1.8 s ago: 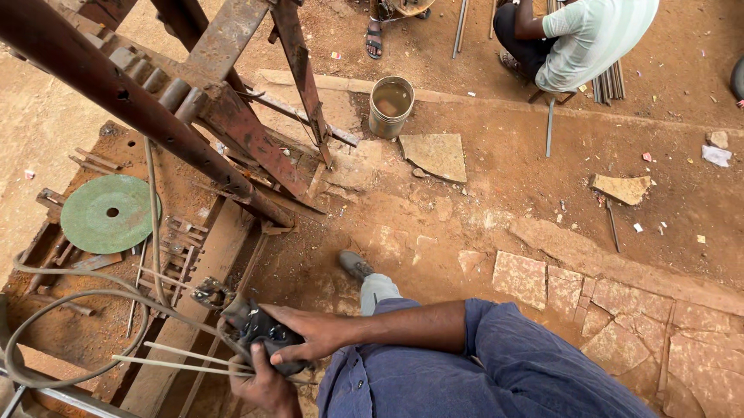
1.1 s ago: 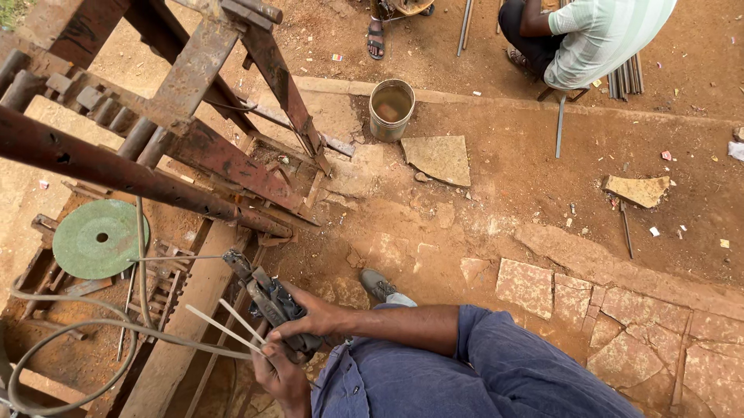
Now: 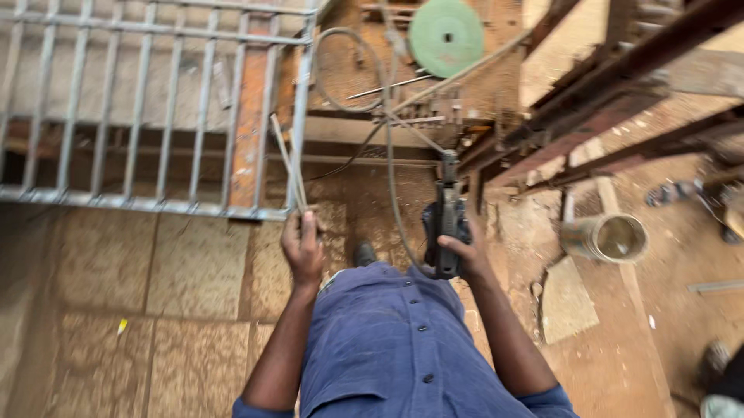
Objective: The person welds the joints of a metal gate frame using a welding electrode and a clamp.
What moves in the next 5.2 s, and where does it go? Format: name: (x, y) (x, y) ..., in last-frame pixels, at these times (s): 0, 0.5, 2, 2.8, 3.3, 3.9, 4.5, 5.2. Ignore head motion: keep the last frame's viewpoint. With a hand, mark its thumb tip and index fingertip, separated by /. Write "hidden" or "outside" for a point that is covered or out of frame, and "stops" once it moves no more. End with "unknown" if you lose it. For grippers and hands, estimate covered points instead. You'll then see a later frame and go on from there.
black welding electrode holder: (448, 218) (457, 227) (439, 187) (443, 198) (441, 204) (447, 208) (466, 221) (456, 203)
bunch of welding rods: (289, 165) (386, 182) (412, 163) (427, 173) (427, 181) (434, 191) (463, 211) (202, 167)
dark protective rag: (432, 230) (447, 223) (460, 239) (465, 209) (463, 213) (455, 229) (468, 240) (472, 212)
left hand: (306, 214)/(316, 209) (399, 224)/(394, 227) (427, 225)/(416, 191) (451, 232)/(432, 193) (447, 241)/(427, 198) (443, 258)/(434, 219) (448, 254)/(446, 228) (212, 219)/(211, 201)
right hand: (443, 239)/(444, 214) (449, 247)/(461, 212) (488, 255)/(461, 209) (489, 226)/(482, 215) (481, 229)/(489, 214) (447, 234)/(435, 216) (457, 240)/(458, 216) (442, 232)/(450, 189)

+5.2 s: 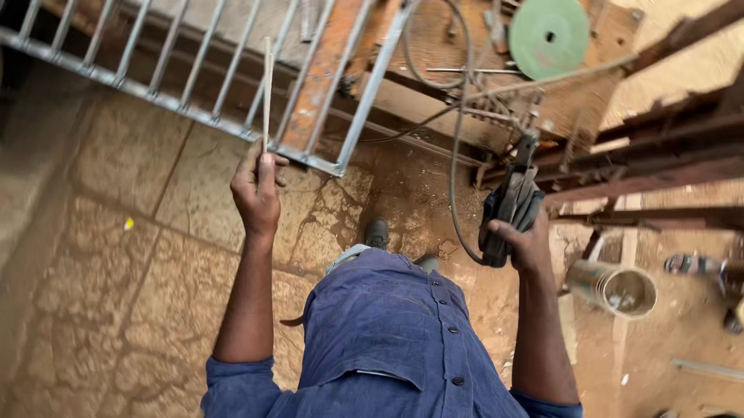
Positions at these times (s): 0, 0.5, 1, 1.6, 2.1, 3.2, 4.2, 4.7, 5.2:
black welding electrode holder: (511, 200) (412, 194) (400, 162) (365, 159) (364, 159) (363, 159) (357, 154) stops
bunch of welding rods: (267, 99) (232, 122) (257, 175) (270, 219) (277, 207) (284, 222) (287, 226) (284, 239) (289, 216)
dark protective rag: (527, 212) (433, 202) (416, 161) (378, 161) (380, 156) (376, 161) (371, 157) stops
left hand: (266, 155)/(267, 136) (240, 176)/(233, 161) (278, 220)/(269, 212) (302, 255)/(290, 250) (305, 247)/(294, 239) (315, 259)/(303, 253) (319, 265)/(308, 257) (313, 268)/(306, 261) (318, 257)/(305, 250)
right hand: (491, 224)/(507, 184) (415, 231)/(420, 176) (404, 186)/(394, 141) (377, 187)/(357, 134) (372, 178)/(359, 145) (370, 189)/(356, 137) (372, 185)/(355, 130) stops

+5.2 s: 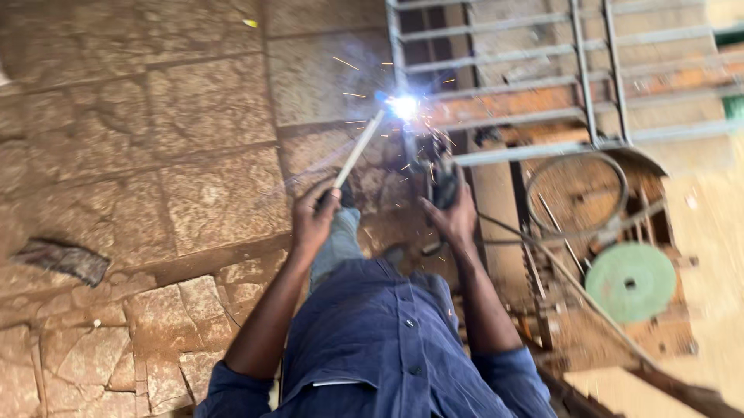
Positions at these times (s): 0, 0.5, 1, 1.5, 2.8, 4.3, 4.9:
black welding electrode holder: (442, 180) (459, 210) (444, 212) (442, 213) (442, 214) (443, 209) (476, 223)
bunch of welding rods: (360, 147) (367, 143) (369, 146) (365, 150) (346, 156) (328, 167) (350, 156)
dark protective rag: (448, 190) (465, 226) (449, 227) (448, 227) (447, 224) (451, 218) (482, 237)
left hand: (337, 191)/(336, 177) (342, 187)/(342, 175) (343, 189)/(344, 177) (341, 193)/(340, 180) (328, 199)/(328, 186) (321, 205)/(320, 191) (331, 198)/(333, 187)
right hand: (422, 204)/(460, 166) (440, 236)/(475, 197) (422, 235)/(456, 200) (422, 235)/(454, 199) (421, 234)/(456, 196) (421, 228)/(458, 191) (459, 238)/(482, 214)

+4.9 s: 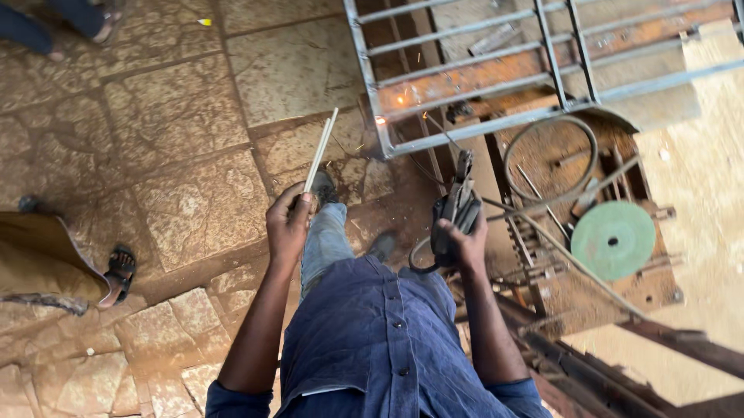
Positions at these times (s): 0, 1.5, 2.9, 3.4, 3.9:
black welding electrode holder: (458, 204) (527, 359) (533, 333) (540, 335) (518, 237)
bunch of welding rods: (321, 151) (584, 236) (576, 253) stops
short rusty metal piece: (494, 41) (494, 41) (500, 40) (508, 12) (303, 96)
dark protective rag: (466, 217) (504, 353) (515, 331) (521, 334) (501, 241)
left hand: (309, 197)/(309, 185) (531, 224)/(548, 222) (488, 42)/(485, 47) (506, 1)/(510, 8) (295, 98)/(299, 86)
right hand: (443, 221)/(463, 195) (526, 379)/(526, 342) (536, 351)/(535, 319) (543, 356)/(537, 320) (531, 256)/(510, 223)

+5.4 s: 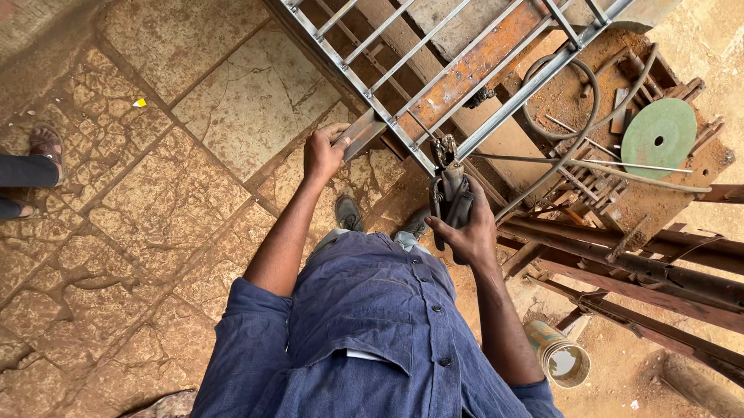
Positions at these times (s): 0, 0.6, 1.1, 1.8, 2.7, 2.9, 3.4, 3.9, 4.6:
black welding electrode holder: (451, 188) (436, 189) (429, 187) (427, 189) (426, 189) (424, 188) (448, 203) (435, 188) (419, 171)
dark protective rag: (460, 207) (446, 206) (440, 205) (437, 207) (436, 207) (435, 206) (464, 203) (444, 208) (429, 189)
left hand: (345, 141)/(346, 127) (348, 138)/(345, 124) (349, 139)/(346, 124) (349, 140)/(347, 126) (350, 139)/(347, 124) (349, 139)/(347, 124) (352, 138)/(348, 125) (350, 140)/(347, 126) (360, 156)/(343, 121)
right hand: (428, 222)/(471, 174) (416, 224)/(454, 176) (411, 223)/(447, 176) (409, 226)/(443, 176) (409, 223)/(442, 176) (410, 223)/(443, 176) (445, 205)/(445, 188) (414, 223)/(453, 175) (403, 210)/(437, 160)

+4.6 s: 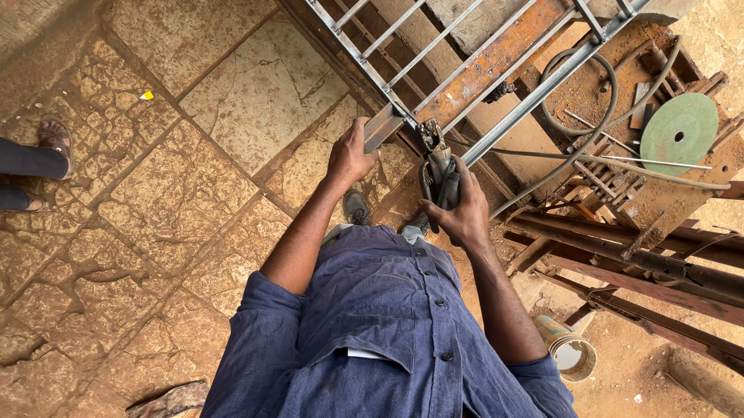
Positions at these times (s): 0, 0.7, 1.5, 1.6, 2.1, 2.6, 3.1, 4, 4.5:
black welding electrode holder: (439, 168) (436, 169) (435, 166) (435, 166) (433, 167) (433, 165) (448, 177) (444, 186) (452, 186)
dark protective rag: (449, 187) (447, 187) (445, 185) (444, 185) (444, 185) (442, 184) (457, 198) (453, 198) (461, 199)
right hand: (422, 208)/(458, 157) (421, 204)/(456, 152) (421, 206)/(454, 155) (420, 205)/(454, 153) (423, 206)/(454, 155) (417, 204)/(450, 152) (427, 216)/(466, 166) (427, 217)/(457, 166) (433, 214)/(455, 172)

